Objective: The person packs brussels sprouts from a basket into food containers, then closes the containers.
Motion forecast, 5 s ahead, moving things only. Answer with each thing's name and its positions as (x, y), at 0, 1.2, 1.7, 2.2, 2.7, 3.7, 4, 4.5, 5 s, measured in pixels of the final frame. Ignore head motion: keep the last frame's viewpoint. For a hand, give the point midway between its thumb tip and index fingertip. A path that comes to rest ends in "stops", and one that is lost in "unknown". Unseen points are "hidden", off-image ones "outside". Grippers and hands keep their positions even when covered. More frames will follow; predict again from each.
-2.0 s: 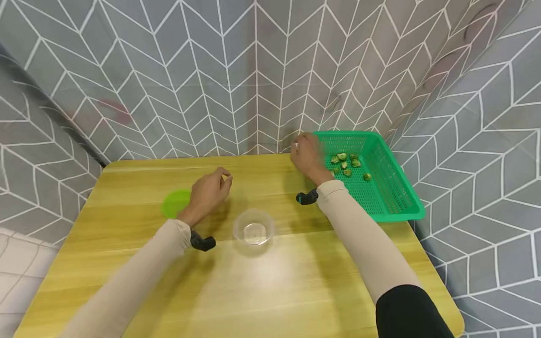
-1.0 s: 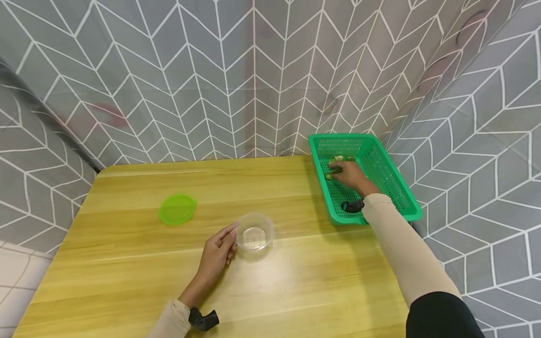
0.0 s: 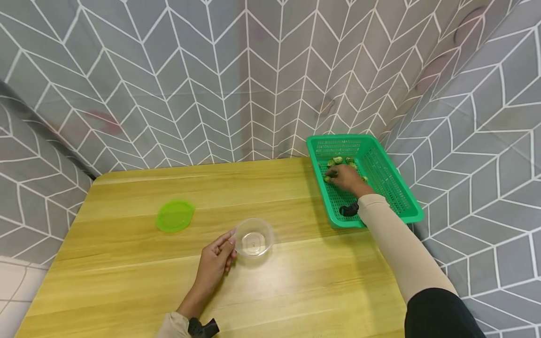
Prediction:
small green brussels sprout: (327, 178) (335, 172) (316, 177) (263, 212) (243, 229) (241, 238) stops
right hand: (327, 178) (335, 170) (315, 177) (261, 213) (239, 231) (237, 240) (238, 242) (238, 238) (265, 208)

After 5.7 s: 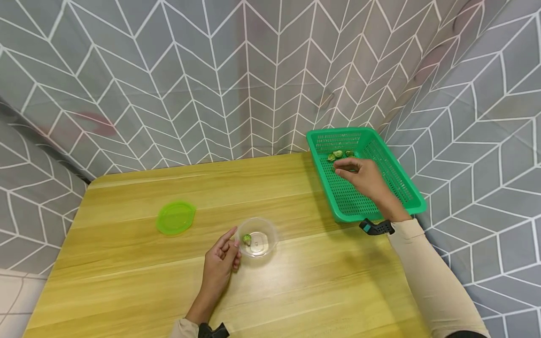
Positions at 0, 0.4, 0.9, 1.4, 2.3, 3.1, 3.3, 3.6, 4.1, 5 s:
small pale-green brussels sprout: (344, 170) (344, 170) (344, 170) (343, 168) (342, 166) (330, 163) (321, 166) (305, 176) (278, 201) (253, 234)
right hand: (334, 169) (342, 162) (344, 165) (341, 167) (341, 165) (330, 162) (320, 167) (304, 177) (275, 204) (250, 237)

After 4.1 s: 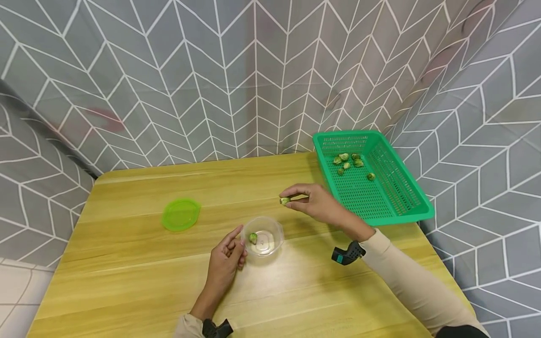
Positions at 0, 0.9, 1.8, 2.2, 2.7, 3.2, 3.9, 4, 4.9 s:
small pale-green brussels sprout: (284, 200) (259, 232) (258, 236) (260, 235) stops
right hand: (281, 203) (255, 235) (252, 239) (252, 241) (263, 225) (294, 193) (330, 159) (333, 158) (337, 158)

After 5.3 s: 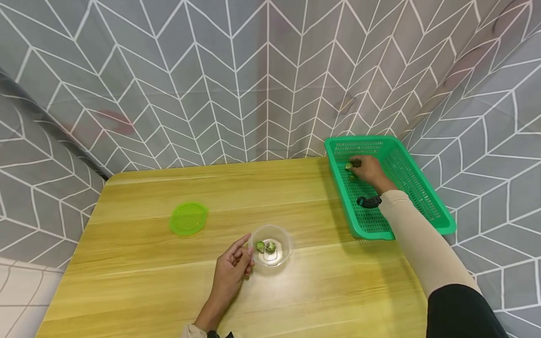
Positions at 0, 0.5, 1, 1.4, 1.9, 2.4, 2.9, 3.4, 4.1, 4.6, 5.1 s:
larger green brussels sprout: (348, 167) (348, 166) (349, 165) (352, 165) (353, 165) (347, 166) (334, 175) (313, 190) (288, 214) (274, 231) (265, 243)
right hand: (350, 164) (349, 165) (349, 164) (354, 164) (353, 163) (347, 165) (333, 174) (313, 189) (287, 214) (272, 232) (262, 246)

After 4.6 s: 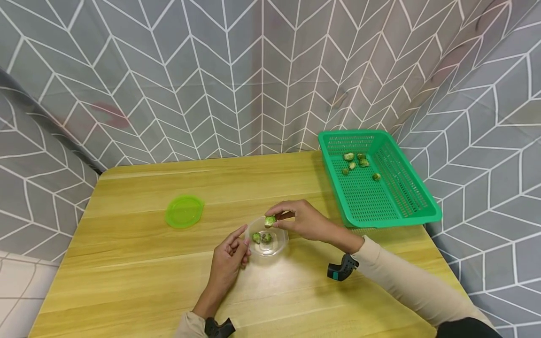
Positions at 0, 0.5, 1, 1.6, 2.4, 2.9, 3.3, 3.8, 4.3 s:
larger green brussels sprout: (270, 221) (261, 233) (258, 242) (257, 243) (260, 247) stops
right hand: (268, 222) (258, 236) (255, 245) (253, 247) (252, 249) (252, 247) (255, 243) (267, 229) (282, 215)

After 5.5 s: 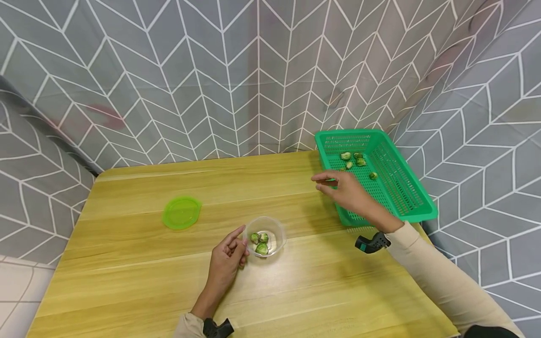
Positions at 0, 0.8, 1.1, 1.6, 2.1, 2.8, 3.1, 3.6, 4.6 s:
right hand: (313, 184) (333, 170) (340, 166) (352, 161) (354, 156) (351, 154) (350, 154) (347, 153) (345, 155)

